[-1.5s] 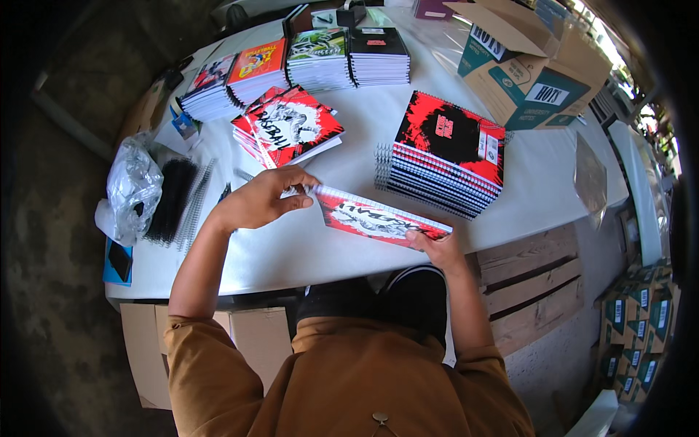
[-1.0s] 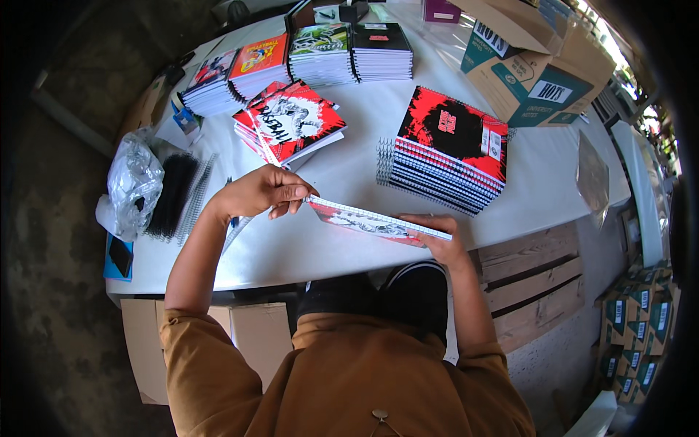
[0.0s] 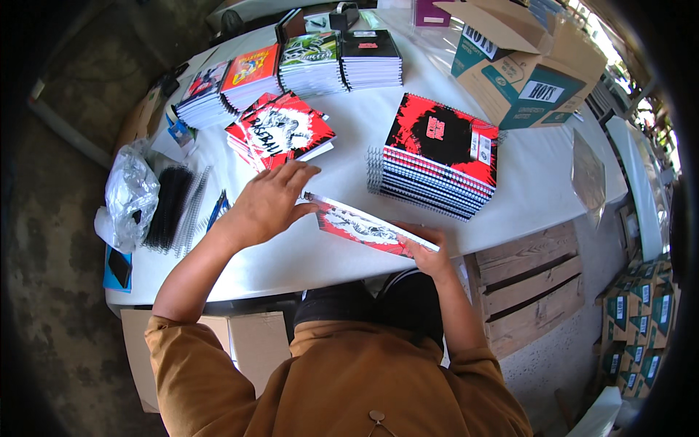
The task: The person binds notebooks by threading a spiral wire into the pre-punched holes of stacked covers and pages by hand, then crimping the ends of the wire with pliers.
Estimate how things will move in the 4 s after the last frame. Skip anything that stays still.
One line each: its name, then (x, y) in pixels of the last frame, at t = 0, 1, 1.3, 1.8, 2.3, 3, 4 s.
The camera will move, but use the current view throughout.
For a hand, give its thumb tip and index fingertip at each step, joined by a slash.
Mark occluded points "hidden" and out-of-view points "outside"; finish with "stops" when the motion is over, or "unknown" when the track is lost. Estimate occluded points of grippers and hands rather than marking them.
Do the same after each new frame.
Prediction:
red baseball notebook: (369, 228) (355, 244) (349, 257) (354, 257) (356, 247) (360, 256) (347, 234)
silver spiral wire: (304, 196) (289, 209) (284, 219) (269, 206) (290, 199) (291, 209) (347, 217)
left hand: (312, 194)/(305, 186) (307, 219)/(283, 169) (311, 247)/(256, 199) (341, 283)/(307, 228) (360, 282)/(345, 234) (360, 288)/(363, 220) (405, 283)/(406, 235)
right hand: (400, 240)/(393, 223) (377, 261)/(366, 241) (375, 273)/(374, 249) (374, 273)/(372, 250) (375, 257)/(374, 237) (369, 265)/(361, 245) (369, 259)/(369, 240)

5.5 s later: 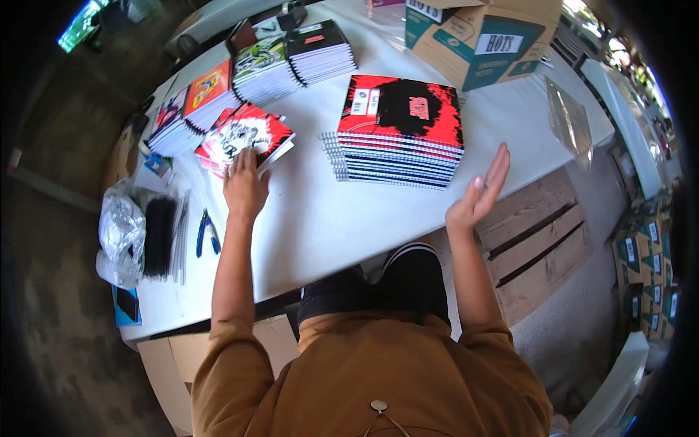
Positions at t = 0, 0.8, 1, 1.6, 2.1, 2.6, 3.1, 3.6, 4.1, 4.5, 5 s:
red baseball notebook: (247, 137) (326, 219) (330, 219) (329, 215) (332, 211) (329, 216) (339, 215) (332, 226) (330, 233) (330, 247) (345, 249)
silver spiral wire: hidden hidden hidden (191, 207) (256, 206) (241, 243) (260, 203) (271, 208) (251, 212) (252, 220) (281, 218)
left hand: (259, 162)/(248, 144) (296, 236)/(294, 219) (265, 231)/(264, 215) (193, 214)/(185, 216) (256, 198)/(266, 209) (255, 188)/(259, 209) (270, 206)/(267, 190) (272, 213)/(270, 197) (315, 264)/(271, 219) (314, 252)/(253, 216) (340, 282)/(303, 233)
right hand: (477, 172)/(500, 148) (356, 222)/(358, 213) (359, 222)/(357, 213) (363, 215)/(353, 200) (369, 209)/(361, 194) (372, 227)/(357, 205) (371, 219)/(361, 203) (367, 232)/(353, 215) (363, 245)/(346, 228) (358, 255)/(348, 239) (360, 260)/(351, 242)

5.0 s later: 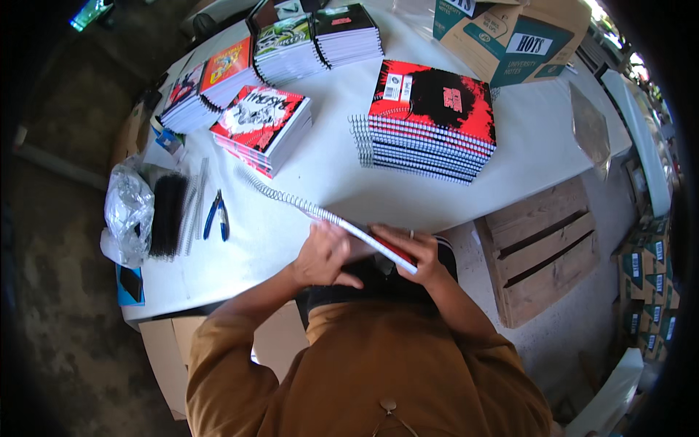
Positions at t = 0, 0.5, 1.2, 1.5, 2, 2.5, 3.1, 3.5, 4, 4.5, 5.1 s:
red baseball notebook: (366, 238) (357, 242) (337, 217) (334, 213) (325, 221) (391, 148) (439, 89) stops
red baseball notebook: (258, 118) (258, 118) (258, 118) (258, 118) (258, 118) (258, 118) (258, 118) (258, 118) (287, 166) (252, 117) (254, 116)
silver spiral wire: (297, 202) (275, 194) (318, 194) (326, 203) (316, 200) (427, 93) hidden hidden hidden hidden hidden
left hand: (355, 271)/(322, 219) (370, 272)/(354, 231) (384, 263)/(374, 234) (383, 305)/(377, 246) (387, 230)/(396, 217) (322, 150)/(255, 130) (377, 76)/(362, 75) (341, 89)/(326, 95) (292, 203)/(291, 189) (265, 132)/(261, 129) (251, 133)/(254, 129)
right hand: (380, 251)/(372, 231) (372, 249)/(359, 229) (373, 241)/(365, 216) (362, 239)/(357, 213) (365, 234)/(363, 222) (463, 178)/(473, 144) (494, 123)/(499, 115) (488, 129)/(499, 139) (352, 215)/(346, 193) (355, 214)/(342, 201) (357, 214)/(339, 201)

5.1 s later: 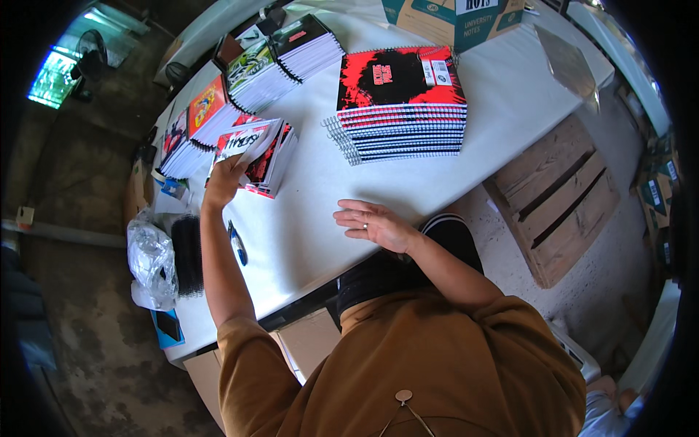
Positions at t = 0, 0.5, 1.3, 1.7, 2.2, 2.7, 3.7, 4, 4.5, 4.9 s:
red baseball notebook: (245, 146) (322, 213) (329, 221) (337, 212) (340, 206) (340, 213) (332, 223) (336, 233) (347, 242) (360, 232)
silver spiral wire: hidden hidden (214, 219) (194, 212) (268, 207) (250, 243) (245, 197) (263, 217) (282, 230) (280, 209)
left hand: (246, 163)/(248, 158) (309, 248)/(283, 225) (220, 230)/(208, 233) (203, 220)/(202, 214) (269, 209)/(278, 218) (267, 206)/(269, 208) (330, 240)/(283, 199) (335, 255)/(284, 217) (303, 247)/(246, 226) (361, 275)/(320, 237)
right hand: (358, 211)/(341, 205) (353, 195)/(353, 185) (366, 207)/(353, 194) (375, 199)/(363, 186) (378, 195)/(367, 179) (381, 203)/(370, 190) (380, 224)/(363, 207) (373, 237)/(357, 221) (377, 247)/(363, 228) (374, 246)/(361, 223)

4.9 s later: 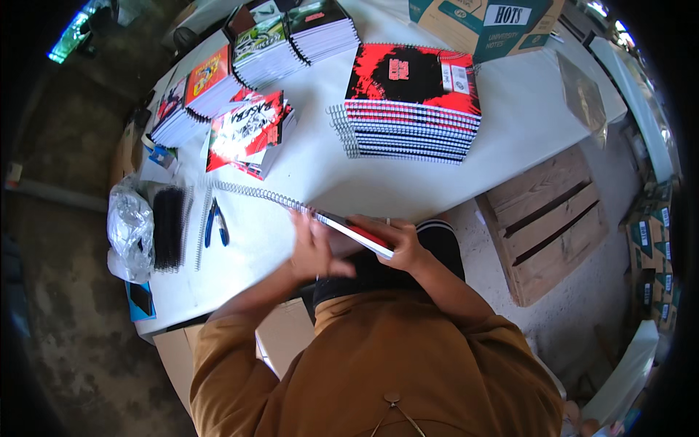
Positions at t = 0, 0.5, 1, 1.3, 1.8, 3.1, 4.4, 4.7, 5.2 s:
red baseball notebook: (349, 232) (339, 236) (321, 205) (317, 202) (317, 225) (413, 76) stops
red baseball notebook: (246, 131) (246, 131) (246, 131) (246, 131) (246, 131) (242, 139) (328, 211) (332, 207) (340, 202)
silver spiral wire: (268, 196) (291, 210) (310, 207) (322, 193) (296, 210) hidden hidden hidden hidden
silver spiral wire: (202, 227) (202, 227) (202, 227) (202, 227) (202, 227) (202, 227) (202, 227) (208, 215) (253, 199)
left hand: (343, 274)/(307, 231) (367, 259)/(337, 203) (369, 250)/(361, 234) (392, 275)/(376, 215) (386, 235)/(378, 211) (259, 164)/(257, 144) (296, 232)/(292, 215) (207, 210)/(199, 215) (255, 198)/(263, 214)
right hand: (361, 246)/(352, 221) (360, 242)/(348, 222) (360, 235)/(349, 213) (364, 231)/(361, 206) (363, 232)/(359, 213) (443, 177)/(459, 148) (360, 211)/(361, 196) (364, 203)/(352, 189) (375, 196)/(365, 180)

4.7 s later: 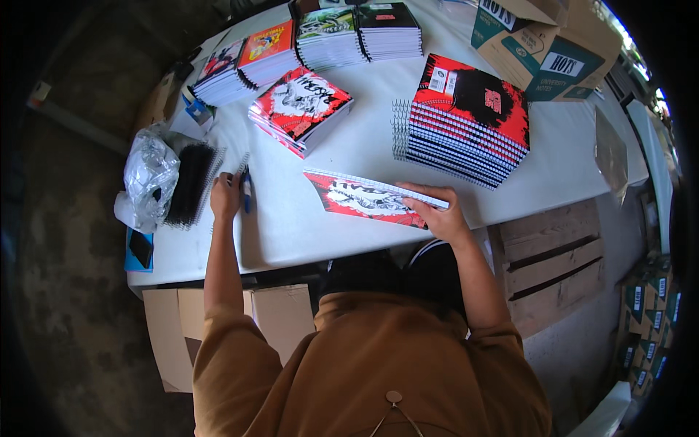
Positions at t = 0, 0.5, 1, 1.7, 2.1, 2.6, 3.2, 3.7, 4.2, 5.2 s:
red baseball notebook: (374, 200) (381, 197) (385, 203) (388, 207) (390, 209) (386, 212) (389, 212) (386, 210) (388, 218) (402, 208)
silver spiral wire: (236, 180) (301, 172) (304, 169) (289, 205) (311, 178) (325, 171) (334, 171) (294, 158) (322, 172) (361, 165)
left hand: (234, 175)/(225, 179) (300, 172)/(301, 191) (307, 169)/(306, 171) (317, 168)/(314, 179) (324, 194)/(328, 166) (322, 185)/(321, 167) (324, 188)/(321, 173) (360, 217)/(342, 160) (357, 213)/(301, 160) (367, 190)/(361, 170)
right hand: (406, 203)/(398, 187) (416, 199)/(410, 182) (421, 206)/(414, 192) (425, 212)/(419, 198) (424, 212)/(418, 198) (421, 225)/(413, 206) (423, 225)/(414, 204) (415, 226)/(408, 203) (413, 236)/(408, 215) (423, 217)/(418, 200)

